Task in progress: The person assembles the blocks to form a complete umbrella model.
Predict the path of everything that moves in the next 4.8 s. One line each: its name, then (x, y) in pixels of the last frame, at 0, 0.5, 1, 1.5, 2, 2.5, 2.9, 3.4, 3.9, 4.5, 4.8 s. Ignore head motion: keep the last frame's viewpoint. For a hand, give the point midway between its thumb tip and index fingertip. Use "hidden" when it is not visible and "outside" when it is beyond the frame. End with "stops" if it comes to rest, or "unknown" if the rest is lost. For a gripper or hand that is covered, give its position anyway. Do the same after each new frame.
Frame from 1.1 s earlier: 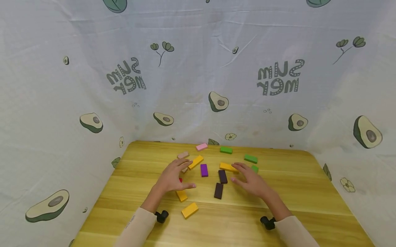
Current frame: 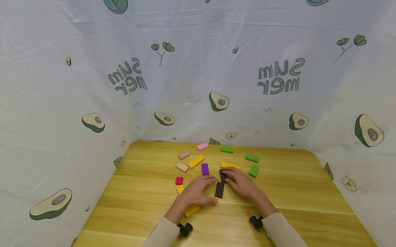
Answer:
dark brown block: (220, 190) (219, 191) (218, 192) (216, 202) (217, 207) (211, 203) (216, 207) stops
left hand: (226, 191) (228, 192) (227, 194) (225, 204) (226, 210) (221, 207) (225, 209) stops
right hand: (231, 176) (231, 177) (231, 177) (231, 177) (231, 177) (231, 177) (231, 177) (231, 179) (231, 180) (232, 183) (232, 186)

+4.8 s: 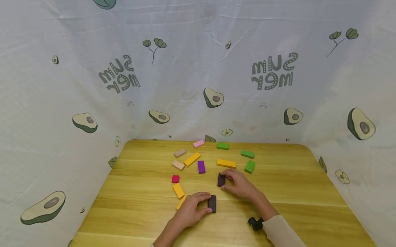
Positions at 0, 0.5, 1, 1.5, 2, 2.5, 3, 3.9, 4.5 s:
dark brown block: (221, 180) (218, 181) (213, 186) (213, 187) (213, 188) (212, 188) (212, 189) stops
right hand: (228, 182) (225, 185) (219, 189) (220, 191) (219, 190) (219, 191) (219, 194) (219, 199) (219, 199)

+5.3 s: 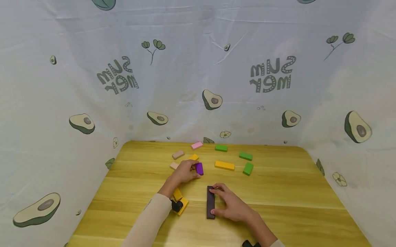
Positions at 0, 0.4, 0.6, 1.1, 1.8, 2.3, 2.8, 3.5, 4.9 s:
purple block: (199, 169) (201, 172) (203, 174) (208, 178) (209, 180) (210, 181) (210, 181) (209, 180) hidden
left hand: (207, 170) (209, 173) (211, 176) (215, 180) (217, 181) (218, 183) (216, 187) (219, 197) unknown
right hand: (216, 202) (216, 202) (216, 202) (217, 202) (216, 203) (216, 204) (215, 204) (216, 202) (229, 165)

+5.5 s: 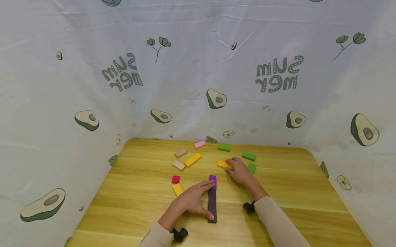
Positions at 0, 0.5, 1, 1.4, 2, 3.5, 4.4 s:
long yellow block: (227, 165) (226, 166) (222, 171) stops
right hand: (233, 166) (232, 166) (228, 171) (227, 174) (227, 175) (222, 188) (220, 194)

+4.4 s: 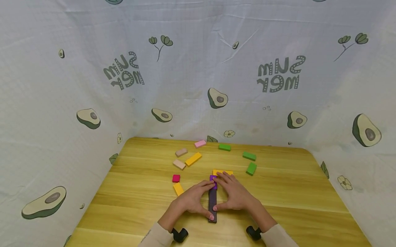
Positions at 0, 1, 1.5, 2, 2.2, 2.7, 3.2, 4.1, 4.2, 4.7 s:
long yellow block: (194, 159) (194, 159) (194, 159) (194, 158) (194, 158) (196, 163) (204, 170) stops
left hand: (222, 201) (222, 198) (207, 171) (203, 159) (203, 159) (205, 163) (212, 171) stops

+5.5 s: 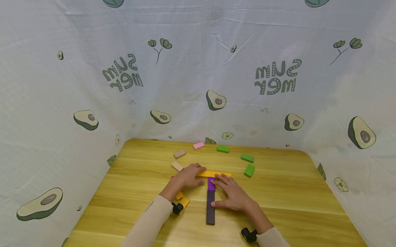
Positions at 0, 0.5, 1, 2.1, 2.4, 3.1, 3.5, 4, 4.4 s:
green block: (249, 170) (249, 170) (249, 170) (249, 170) (248, 172) (249, 172) (245, 173) (238, 173) (235, 172)
left hand: (213, 177) (217, 191) (221, 195) stops

